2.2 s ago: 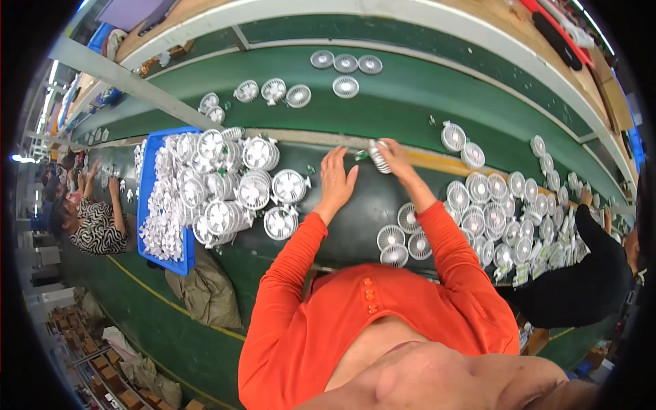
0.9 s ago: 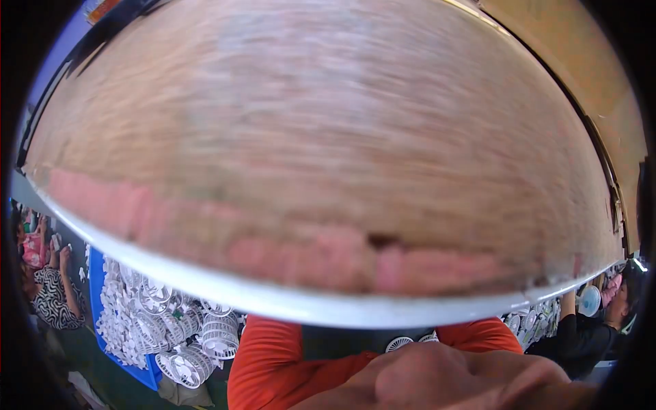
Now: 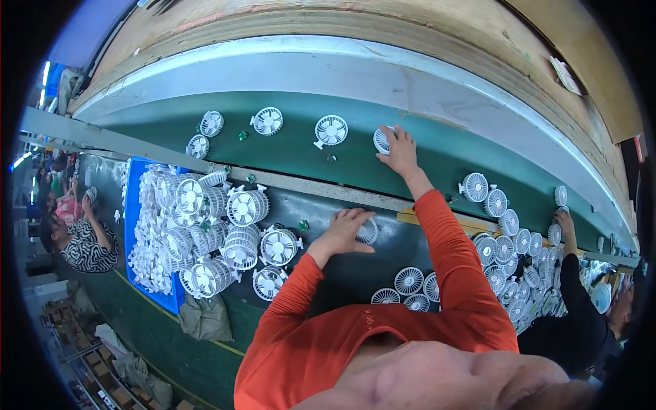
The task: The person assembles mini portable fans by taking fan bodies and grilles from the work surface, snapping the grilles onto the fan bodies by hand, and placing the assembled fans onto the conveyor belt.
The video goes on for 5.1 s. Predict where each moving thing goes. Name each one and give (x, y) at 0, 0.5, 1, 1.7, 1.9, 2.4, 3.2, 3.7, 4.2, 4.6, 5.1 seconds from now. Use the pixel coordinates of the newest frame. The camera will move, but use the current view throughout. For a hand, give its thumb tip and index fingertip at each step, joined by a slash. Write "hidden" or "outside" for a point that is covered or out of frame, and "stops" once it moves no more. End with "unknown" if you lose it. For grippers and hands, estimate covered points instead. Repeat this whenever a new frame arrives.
white fan body: (330, 130) (330, 130) (326, 172) (342, 269) (337, 279) (331, 278) (430, 195) stops
white fan body: (268, 121) (268, 121) (268, 121) (268, 121) (268, 121) (268, 121) (320, 128) (354, 170) (370, 268) (356, 291) (355, 245)
round white fan grille: (384, 140) (387, 230) (392, 232) (348, 269) (340, 274) (335, 277) hidden hidden hidden hidden hidden
round white fan grille: (365, 231) (362, 231) (362, 231) (362, 231) (362, 231) (362, 231) (356, 228) (374, 211) (358, 247) (339, 260) (354, 222)
round white fan grille: (365, 234) (360, 263) stops
left hand: (367, 249)/(371, 216) (344, 138)/(355, 137) (322, 178)/(316, 164) (324, 248)/(346, 241) (316, 258)/(337, 253) (334, 276)/(325, 262) (313, 143)/(310, 139) (333, 153)/(330, 150) (335, 221)/(355, 219) (316, 240)/(326, 234) (345, 214)/(338, 201)
right hand: (380, 156)/(382, 127) (379, 250)/(380, 222) (388, 238)/(391, 228) (342, 280)/(348, 249) (334, 293)/(340, 258) (342, 273)/(327, 261) (344, 243)/(347, 218) (374, 206)/(371, 203) (346, 249)/(355, 222) (335, 255)/(337, 230) (354, 206)/(346, 199)

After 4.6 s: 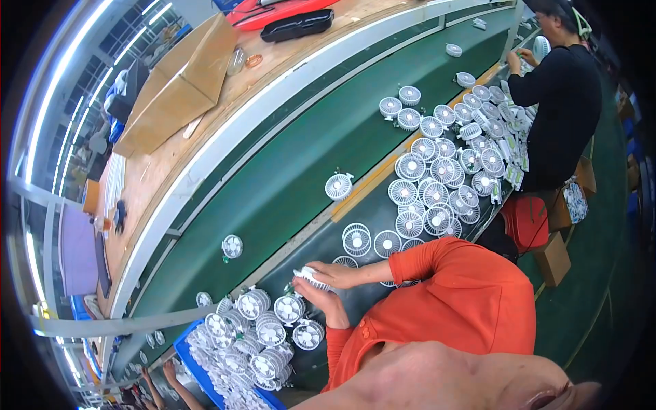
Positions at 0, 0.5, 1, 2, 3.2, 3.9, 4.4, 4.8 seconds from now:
white fan body: (313, 279) (281, 262) (316, 174) (310, 212) stops
white fan body: (232, 246) (232, 246) (241, 236) (316, 266) (304, 241) (288, 239) stops
white fan body: hidden (284, 306) (284, 306) (284, 306) (276, 315) (295, 308) (309, 300) (294, 315)
round white fan grille: (317, 278) (307, 249) hidden hidden hidden hidden hidden hidden
round white fan grille: (344, 264) (344, 264) (344, 264) (340, 251) hidden hidden hidden hidden
round white fan grille: (356, 242) (356, 242) (356, 242) (356, 242) (356, 242) (328, 255) (331, 268) (323, 289)
left hand: (294, 280)/(300, 272) (300, 251)/(290, 249) (245, 245)/(240, 252) (319, 258)/(330, 247) (307, 293)/(285, 291) (326, 302)/(325, 294) (333, 297)/(325, 294) (306, 296)/(311, 281)
right hand: (312, 277)/(305, 264) (299, 241)/(296, 244) (347, 199)/(340, 185) (342, 269)/(338, 253) (320, 229)/(316, 209) (325, 252)/(321, 256) (328, 265)/(319, 257) (326, 291)/(310, 274)

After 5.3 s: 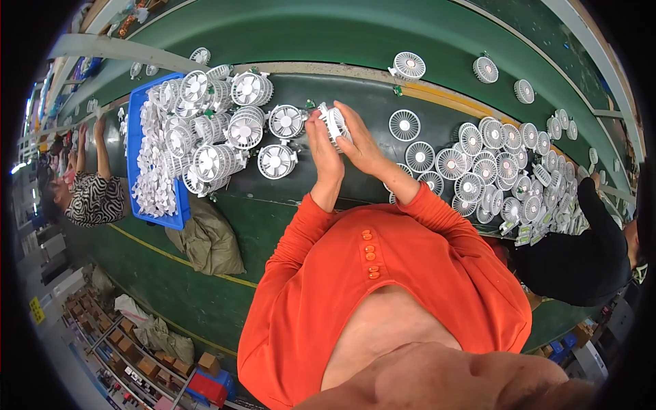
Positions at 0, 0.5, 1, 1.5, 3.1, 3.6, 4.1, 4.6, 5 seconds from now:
white fan body: (332, 125) (339, 111) (421, 54) (480, 112) stops
white fan body: (286, 121) (286, 121) (292, 118) (312, 110) (409, 91) (454, 78) stops
white fan body: (275, 161) (275, 161) (275, 161) (275, 161) (283, 158) (290, 146) (328, 160) (340, 169) (336, 167)
round white fan grille: (404, 125) (404, 125) (404, 125) (394, 118) (412, 82) hidden hidden hidden hidden
round white fan grille: hidden hidden (397, 178) (397, 178) (397, 178) (394, 178) (382, 149) (346, 161) (341, 159)
left hand: (313, 123)/(321, 111) (347, 126)/(335, 109) (293, 113)/(298, 98) (295, 105)/(291, 99) (276, 153)/(276, 137) (274, 137)/(269, 137) (312, 146)/(320, 144) (321, 147)/(337, 140) (314, 149)/(328, 140)
right hand: (336, 139)/(339, 105) (351, 110)/(330, 118) (427, 67)/(447, 61) (392, 118)/(391, 102) (410, 92)/(430, 77) (385, 180)/(381, 160) (379, 123)/(379, 119) (343, 171)/(336, 138) (335, 165)/(338, 134)

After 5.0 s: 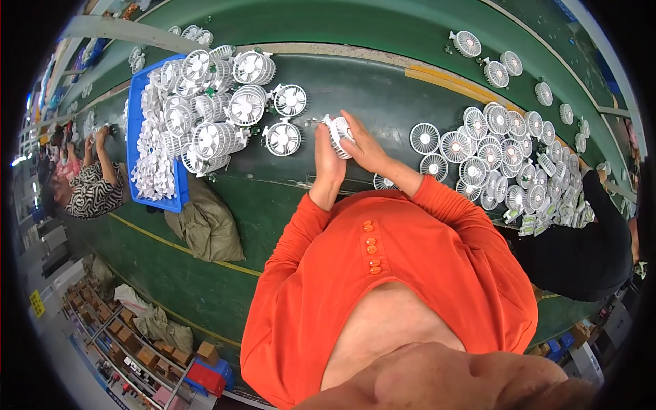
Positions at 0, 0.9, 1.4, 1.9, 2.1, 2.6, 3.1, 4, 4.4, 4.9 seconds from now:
white fan body: (338, 136) (379, 78) (418, 41) stops
white fan body: (282, 138) (282, 138) (287, 136) (339, 134) (340, 141) (342, 135) (346, 128) (459, 41) stops
white fan body: (290, 100) (290, 100) (290, 100) (290, 100) (290, 100) (290, 100) (290, 100) (296, 98) (318, 97) (355, 118)
round white fan grille: (343, 136) (387, 81) hidden hidden hidden hidden hidden hidden hidden hidden
round white fan grille: (385, 181) (385, 181) (372, 179) (353, 124) (344, 128) (342, 132) (354, 122) hidden hidden hidden
round white fan grille: (424, 138) (424, 138) (424, 138) (424, 138) (424, 138) (424, 138) (424, 138) (424, 138) (412, 117) (358, 118)
left hand: (316, 127)/(330, 119) (321, 119)/(305, 106) (275, 137)/(270, 139) (323, 125)/(323, 123) (320, 127)/(332, 122) (322, 126)/(336, 119) (335, 123)/(335, 114) (290, 111)/(274, 104) (302, 93)/(296, 91) (332, 109)/(342, 106)
right hand: (337, 143)/(341, 113) (388, 77)/(386, 73) (386, 182)/(373, 165) (353, 132)/(364, 124) (344, 145)/(354, 134) (341, 152)/(349, 136) (347, 125)/(344, 111) (414, 126)/(426, 99) (411, 123)/(410, 101) (353, 120)/(355, 98)

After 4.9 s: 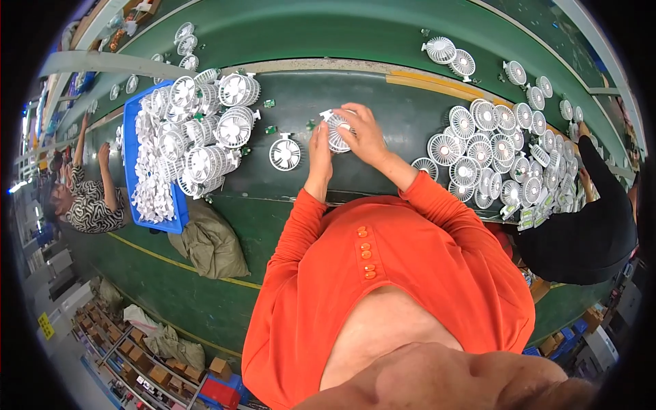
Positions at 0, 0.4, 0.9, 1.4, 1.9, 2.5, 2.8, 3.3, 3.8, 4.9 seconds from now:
white fan body: (336, 132) (328, 133) (313, 123) (353, 90) (464, 82) stops
white fan body: (285, 154) (285, 154) (285, 154) (285, 154) (296, 150) (354, 135) (339, 144) (316, 139) (382, 74) (418, 19)
round white fan grille: (341, 131) (334, 131) (326, 123) (347, 95) hidden hidden hidden hidden hidden hidden
round white fan grille: hidden hidden hidden (461, 120) (460, 120) (366, 133) (342, 142) (325, 136) (383, 74) hidden
round white fan grille: (423, 170) (423, 170) (423, 170) (423, 170) (423, 170) (423, 170) (423, 170) (423, 170) (423, 170) (356, 125)
left hand: (317, 123)/(328, 119) (310, 127)/(321, 120) (320, 124)/(314, 118) (319, 119)/(303, 104) (284, 143)/(279, 135) (340, 134)/(341, 125) (318, 133)/(340, 126) (315, 137)/(314, 129) (273, 117)/(255, 104) (236, 89)/(233, 78)
right hand: (339, 132)/(338, 111) (327, 146)/(329, 118) (333, 125)/(321, 115) (348, 86)/(352, 80) (447, 129)/(459, 110) (360, 148)/(365, 111) (341, 162)/(336, 129) (328, 144)/(325, 123) (390, 74)/(400, 64) (355, 121)/(353, 113)

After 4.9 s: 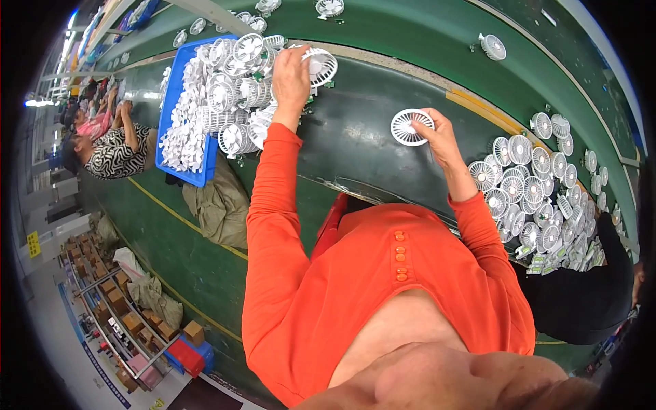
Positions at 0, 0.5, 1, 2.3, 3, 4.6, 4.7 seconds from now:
white fan body: (318, 68) (386, 64) (396, 117) (475, 95) (550, 93) stops
white fan body: hidden (387, 87) (421, 95) stops
white fan body: hidden hidden (332, 168) (332, 168) (381, 143) (419, 123) (420, 115)
round white fan grille: (412, 127) (433, 120) (409, 115) (470, 96) hidden hidden hidden
round white fan grille: hidden hidden hidden hidden (499, 139) (422, 125) (423, 118)
left hand: (306, 60)/(306, 48) (376, 56)/(369, 49) (381, 107)/(389, 107) (342, 149)/(329, 133) (376, 154)/(368, 133) (403, 110)/(413, 111) (406, 105)/(414, 105)
right hand: (411, 123)/(410, 115) (436, 115)/(437, 112) (397, 127)/(410, 116) (474, 101)/(490, 95) (496, 143)/(502, 138) (410, 137)/(422, 111) (416, 126)/(426, 104)

